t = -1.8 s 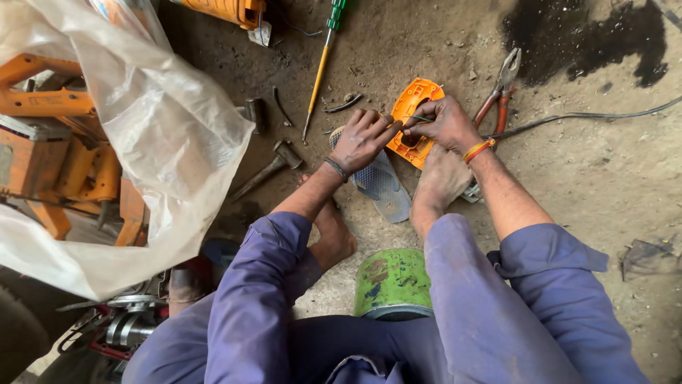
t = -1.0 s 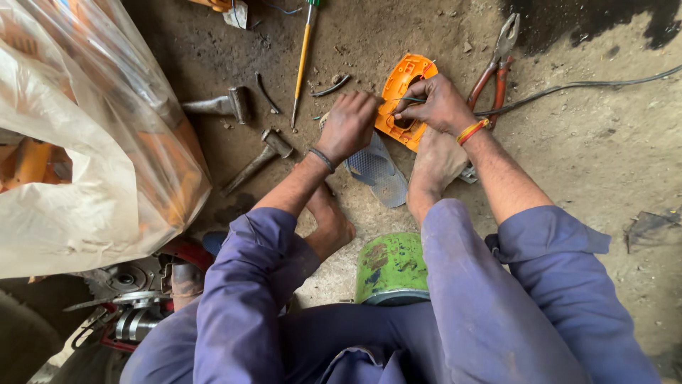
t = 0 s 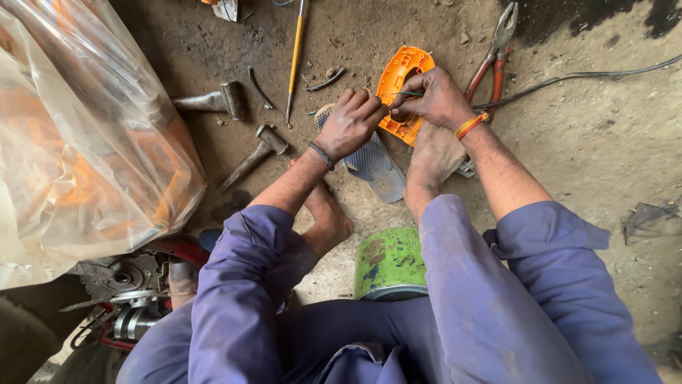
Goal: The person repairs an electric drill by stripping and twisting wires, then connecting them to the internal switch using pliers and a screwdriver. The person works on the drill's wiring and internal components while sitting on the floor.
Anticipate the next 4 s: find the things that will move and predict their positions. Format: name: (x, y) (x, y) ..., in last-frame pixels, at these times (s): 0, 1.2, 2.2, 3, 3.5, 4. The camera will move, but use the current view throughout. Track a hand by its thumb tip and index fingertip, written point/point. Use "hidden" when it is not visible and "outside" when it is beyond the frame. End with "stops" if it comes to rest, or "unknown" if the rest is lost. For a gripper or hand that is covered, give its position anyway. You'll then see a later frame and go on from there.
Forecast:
black power cord with stripped wire ends: (554, 80) (569, 74) (543, 83) (538, 86) (532, 90) (524, 93)
left hand: (382, 112)/(389, 101) (432, 58)/(434, 49) (410, 77)/(410, 72) (404, 98)/(404, 86) (377, 98)/(387, 84) (400, 94)/(397, 96)
right hand: (382, 104)/(380, 98) (434, 56)/(431, 57) (402, 87)/(404, 78) (402, 93)/(403, 88) (400, 99)/(403, 92) (396, 96)/(397, 90)

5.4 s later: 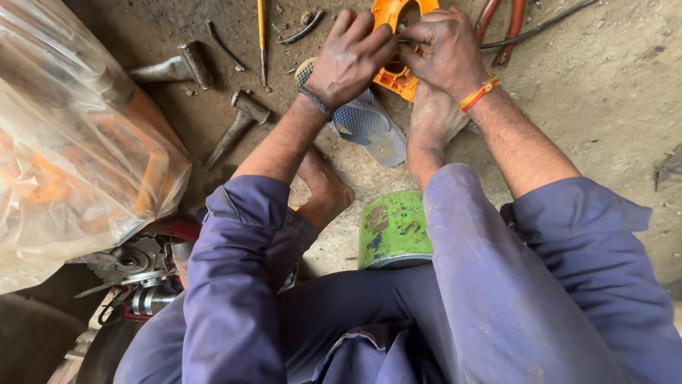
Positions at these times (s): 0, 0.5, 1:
black power cord with stripped wire ends: (549, 23) (562, 14) (576, 5)

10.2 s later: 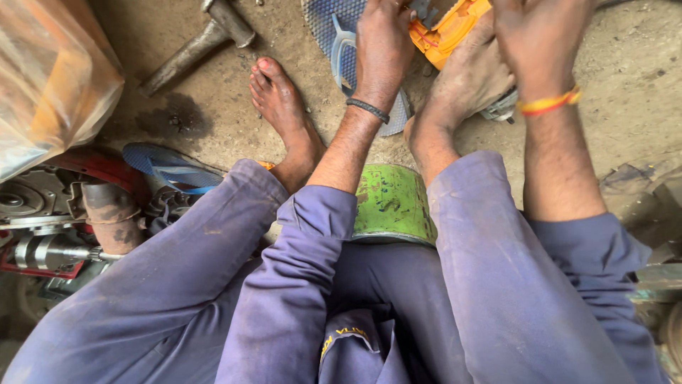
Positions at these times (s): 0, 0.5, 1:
black power cord with stripped wire ends: hidden (610, 0) (589, 4)

